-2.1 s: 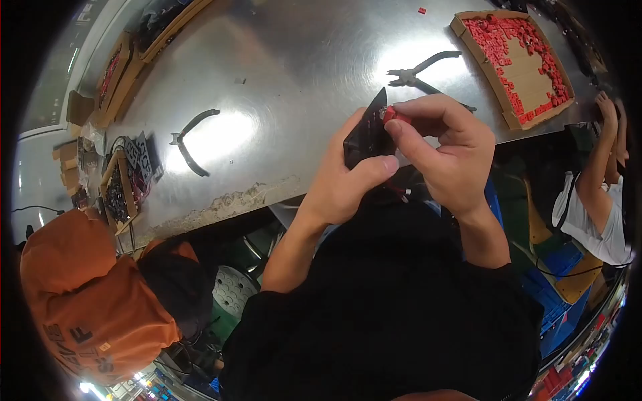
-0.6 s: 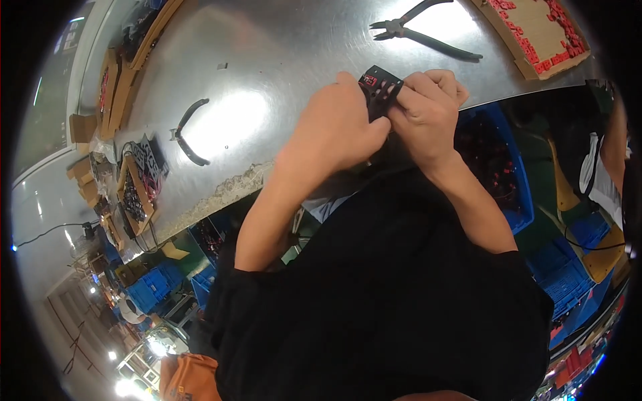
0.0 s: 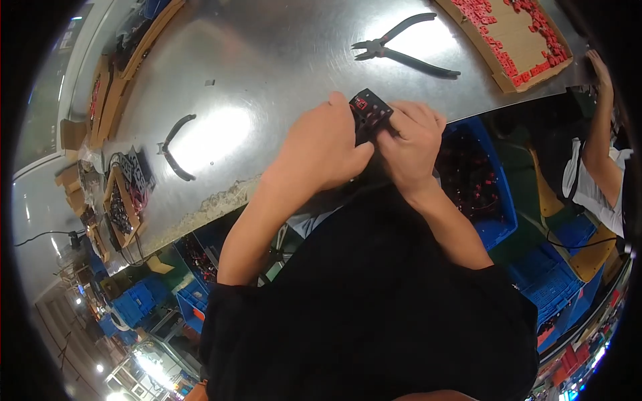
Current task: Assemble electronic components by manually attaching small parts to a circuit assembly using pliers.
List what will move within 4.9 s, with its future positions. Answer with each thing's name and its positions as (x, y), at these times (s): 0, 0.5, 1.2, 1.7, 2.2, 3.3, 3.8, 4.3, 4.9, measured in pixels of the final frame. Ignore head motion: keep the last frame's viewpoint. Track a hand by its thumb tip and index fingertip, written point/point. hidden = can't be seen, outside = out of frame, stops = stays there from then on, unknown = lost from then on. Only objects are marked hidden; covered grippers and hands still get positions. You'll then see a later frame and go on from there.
black circuit panel with wires: (356, 122) (347, 129) (340, 130) (349, 127) (337, 134) (341, 135) (345, 132) (348, 132) (346, 137)
small red plastic part: (359, 103) (364, 99) (361, 109) (375, 105) hidden hidden hidden hidden hidden
small red plastic part: hidden hidden hidden (396, 94) (374, 107) hidden hidden hidden hidden
left hand: (361, 144)/(336, 120) (362, 141)/(340, 113) (381, 138)/(343, 115) (386, 137)/(350, 113) (390, 138)/(354, 113) stops
right hand: (380, 120)/(379, 112) (418, 121)/(428, 98) (487, 4)/(494, 7) (405, 96)/(396, 82) (385, 108)/(374, 94) (393, 109)/(378, 96) (393, 105)/(378, 91) (393, 105)/(380, 91) (392, 113)/(379, 100)

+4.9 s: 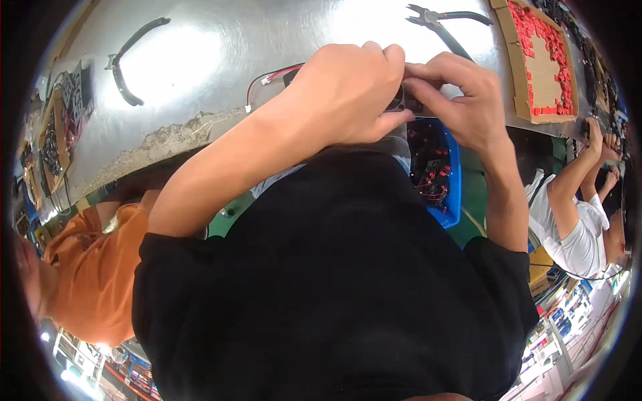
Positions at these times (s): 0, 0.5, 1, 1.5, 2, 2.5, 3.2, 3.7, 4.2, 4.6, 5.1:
small red plastic part: hidden (408, 73) (409, 76) (418, 67) (410, 63) (410, 69) (456, 74) (416, 82) (412, 81) (406, 82) hidden
left hand: (406, 111)/(380, 69) (401, 110)/(376, 69) (403, 110)/(378, 68) (401, 109)/(376, 67) (395, 107)/(372, 67) (395, 107)/(375, 65) (399, 115)/(380, 72) (392, 122)/(378, 78) (388, 120)/(375, 77) (385, 119)/(371, 77) (391, 118)/(376, 75)
right hand: (417, 86)/(410, 67) (417, 82)/(415, 60) (415, 82)/(413, 63) (430, 71)/(428, 55) (422, 65)/(413, 54) (422, 65)/(417, 57) (463, 76)/(451, 64) (424, 92)/(419, 71) (421, 85)/(417, 70) (425, 89)/(414, 68) (425, 93)/(415, 73)

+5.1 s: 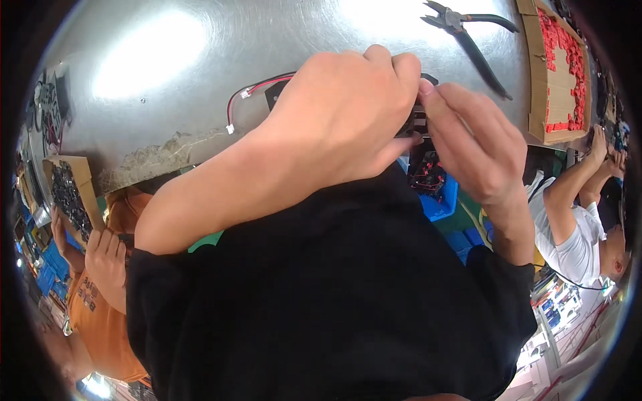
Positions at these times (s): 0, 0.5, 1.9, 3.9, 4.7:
black circuit panel with wires: (353, 104) (350, 93) (349, 83) (346, 84) (346, 89)
black-handled cutting pliers: (456, 22) (456, 22) (489, 62) (478, 121) (413, 320)
left hand: (395, 131)/(383, 82) (400, 120)/(382, 71) (409, 108)/(364, 65) (409, 112)/(367, 68) (409, 118)/(373, 76)
right hand: (438, 108)/(431, 88) (445, 122)/(423, 86) outside unknown

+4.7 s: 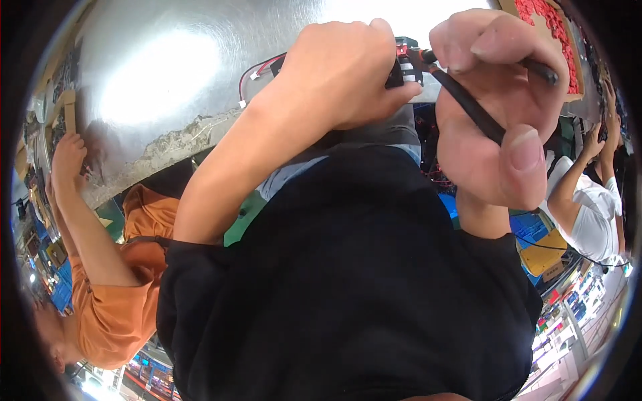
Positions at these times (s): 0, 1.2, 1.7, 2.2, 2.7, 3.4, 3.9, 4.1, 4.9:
black-handled cutting pliers: (429, 61) (404, 4) (429, 26) (412, 25) (400, 31) (433, 28) (448, 28) (434, 22) (425, 33)
left hand: (406, 85)/(368, 53) (396, 78)/(375, 49) (407, 82)/(359, 50) (404, 80)/(365, 50) (407, 84)/(374, 53) (410, 84)/(387, 52) (401, 85)/(364, 54) stops
right hand: (598, 109)/(488, 10) outside unknown

